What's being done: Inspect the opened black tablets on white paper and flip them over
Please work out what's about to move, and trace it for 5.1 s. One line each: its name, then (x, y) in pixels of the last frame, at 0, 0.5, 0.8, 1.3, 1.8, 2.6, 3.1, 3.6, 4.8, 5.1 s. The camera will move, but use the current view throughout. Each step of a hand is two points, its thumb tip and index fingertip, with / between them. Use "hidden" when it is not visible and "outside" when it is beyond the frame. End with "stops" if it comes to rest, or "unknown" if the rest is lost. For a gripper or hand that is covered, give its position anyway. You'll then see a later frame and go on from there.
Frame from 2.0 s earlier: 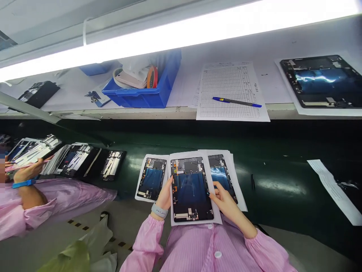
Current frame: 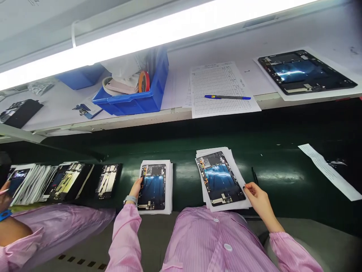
white paper sheet: (168, 186) (154, 193) stops
opened black tablet: (221, 178) (219, 179) (210, 183) (203, 186) (205, 182) (204, 173) (206, 173) (209, 178) (239, 191) (231, 192)
white paper sheet: (238, 177) (236, 177) (232, 178) (222, 183) (220, 179) (204, 226) (212, 230) (218, 237) (247, 191) (251, 227)
left hand: (144, 175)/(146, 178) (167, 184)/(168, 181) (189, 179)/(194, 180) (171, 174)/(189, 170) (174, 174)/(190, 168) (176, 168)/(186, 164) (175, 167)/(189, 163) (179, 171)/(193, 169) (203, 208)/(212, 208) (203, 218)/(218, 212)
right hand: (241, 185)/(243, 189) (233, 185)/(233, 185) (229, 191)/(224, 189) (223, 195)/(223, 176) (219, 191)/(218, 196) (221, 182)/(222, 186) (225, 176)/(224, 159) (224, 180)/(216, 169) (239, 197)/(237, 193) (250, 202)/(245, 199)

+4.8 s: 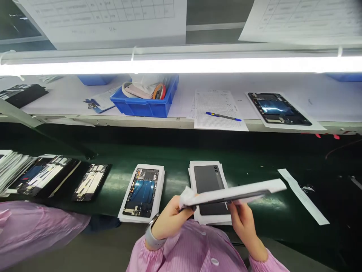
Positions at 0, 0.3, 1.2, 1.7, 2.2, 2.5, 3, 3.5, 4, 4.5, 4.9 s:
opened black tablet: (226, 199) (220, 200) (201, 200) (207, 204) (208, 207) (210, 208) (214, 212) (217, 212) (217, 213) (218, 215) (218, 217)
white paper sheet: (235, 193) (236, 221) (232, 194) (236, 192) (239, 195) (240, 195) (242, 192) (246, 196) (248, 194) (251, 196) (252, 199)
left hand: (197, 205)/(204, 207) (198, 210)/(210, 208) (175, 188)/(178, 183) (176, 189)/(175, 178) (173, 190)/(169, 177) (174, 190)/(169, 175) (175, 159)/(188, 161) (181, 157)/(180, 160) (177, 153)/(179, 153) (178, 154)/(187, 157) (180, 156)/(185, 156)
right hand: (226, 202)/(225, 199) (236, 207)/(232, 204) (225, 212)/(218, 200) (231, 212)/(223, 201) (234, 217)/(226, 204) (235, 215)/(229, 205) (238, 220)/(232, 208) (241, 219)/(237, 211) (242, 221)/(234, 206) (243, 228)/(237, 210) (243, 237)/(238, 214)

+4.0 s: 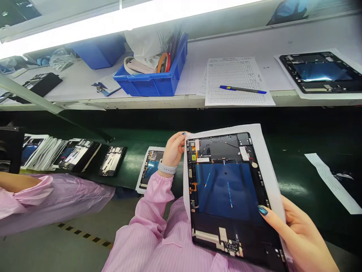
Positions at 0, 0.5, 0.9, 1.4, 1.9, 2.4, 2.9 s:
left hand: (187, 133)/(188, 134) (188, 135)/(198, 138) (190, 138)/(195, 137) (193, 137)/(193, 140) (179, 130)/(180, 134) (191, 148)/(206, 153) (194, 158)/(203, 158)
right hand: (258, 204)/(249, 189) (259, 211)/(253, 193) (258, 219)/(254, 197) (257, 217)/(253, 194) (260, 217)/(256, 196) (261, 212)/(256, 191) (256, 198)/(248, 187)

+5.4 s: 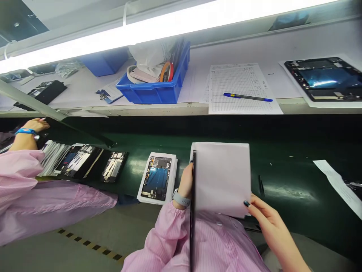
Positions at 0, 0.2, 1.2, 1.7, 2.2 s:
opened black tablet: hidden (213, 192) (159, 181) stops
white paper sheet: (221, 179) (246, 193) (177, 182) (174, 182) (180, 181)
white paper sheet: hidden hidden (247, 181) (247, 181) (232, 210)
right hand: (244, 202)/(240, 205) (241, 201)/(235, 201) (240, 200)/(233, 199) (255, 198)/(251, 197) (249, 195)/(250, 197)

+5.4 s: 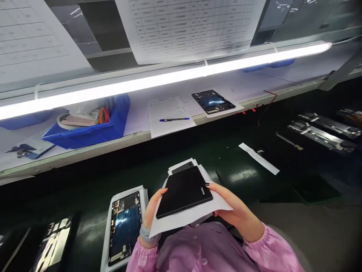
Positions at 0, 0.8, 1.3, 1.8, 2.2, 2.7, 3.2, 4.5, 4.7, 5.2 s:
opened black tablet: (184, 191) (189, 193) (197, 197) (195, 206) (195, 214) (165, 212) (161, 229) (156, 196) (167, 188) (188, 182)
white paper sheet: (189, 216) (176, 198) (186, 189) (220, 211) (203, 202) (197, 204) (202, 194) (178, 221) (180, 209) (174, 224)
left hand: (169, 189)/(173, 193) (179, 199)/(185, 187) (191, 226)/(187, 194) (199, 235)/(195, 219) (181, 209)/(182, 206) (158, 182)/(162, 181) (147, 203)/(154, 196) (147, 182)/(151, 185) (153, 184)/(157, 185) (159, 184)/(170, 181)
right hand: (205, 184)/(206, 191) (197, 209)/(193, 206) (192, 210)/(188, 200) unknown

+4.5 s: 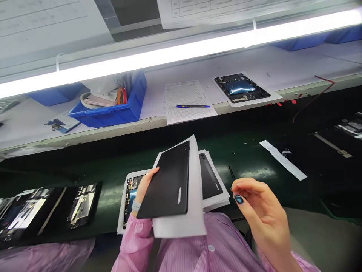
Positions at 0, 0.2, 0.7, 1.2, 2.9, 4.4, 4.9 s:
opened black tablet: (168, 183) (179, 177) (202, 175) (184, 184) (189, 189) (197, 198) (197, 199)
white paper sheet: (189, 212) (193, 200) (186, 213) (183, 232) (210, 233) (224, 175) (227, 177)
left hand: (160, 169)/(164, 171) (166, 171)/(169, 172) (172, 172)/(183, 171) (169, 174)/(183, 171) (159, 172)/(174, 169) (162, 178)/(169, 174) (162, 181)/(165, 179)
right hand: (238, 192)/(237, 188) (226, 193)/(227, 185) (220, 181)/(217, 169) (193, 226)/(181, 207) unknown

